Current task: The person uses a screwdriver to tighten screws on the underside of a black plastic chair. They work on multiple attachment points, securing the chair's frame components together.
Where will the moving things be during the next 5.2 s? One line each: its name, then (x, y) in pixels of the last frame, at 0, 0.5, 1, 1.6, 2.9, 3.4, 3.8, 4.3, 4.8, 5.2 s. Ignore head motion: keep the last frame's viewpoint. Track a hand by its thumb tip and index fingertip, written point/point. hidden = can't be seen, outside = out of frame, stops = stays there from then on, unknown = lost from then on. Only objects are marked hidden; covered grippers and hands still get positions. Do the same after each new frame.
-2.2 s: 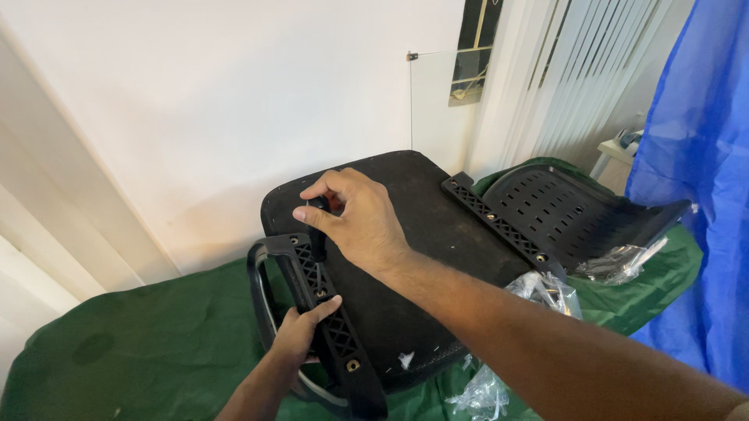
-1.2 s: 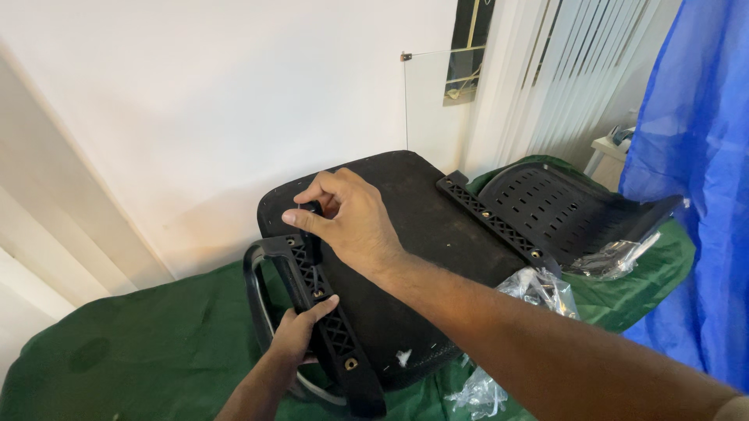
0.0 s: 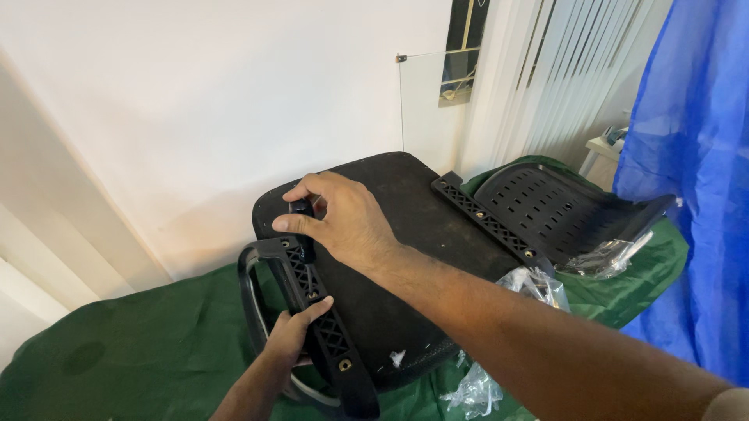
left hand: (327, 301)/(306, 318) (325, 302)/(304, 318) (325, 301)/(305, 320) (325, 302)/(305, 319) (334, 301)/(321, 322) (338, 303)/(326, 323) (337, 303)/(328, 325) (335, 304)/(317, 326) (337, 304)/(321, 325) (335, 304)/(323, 327)
right hand: (280, 224)/(291, 206) (291, 211)/(296, 202) (287, 216)/(283, 193) (283, 223)/(281, 202) (282, 218)/(285, 195) (280, 218)/(281, 197) (279, 219)/(277, 200) (285, 214)/(288, 199) (276, 219)/(280, 201) (281, 214)/(283, 197)

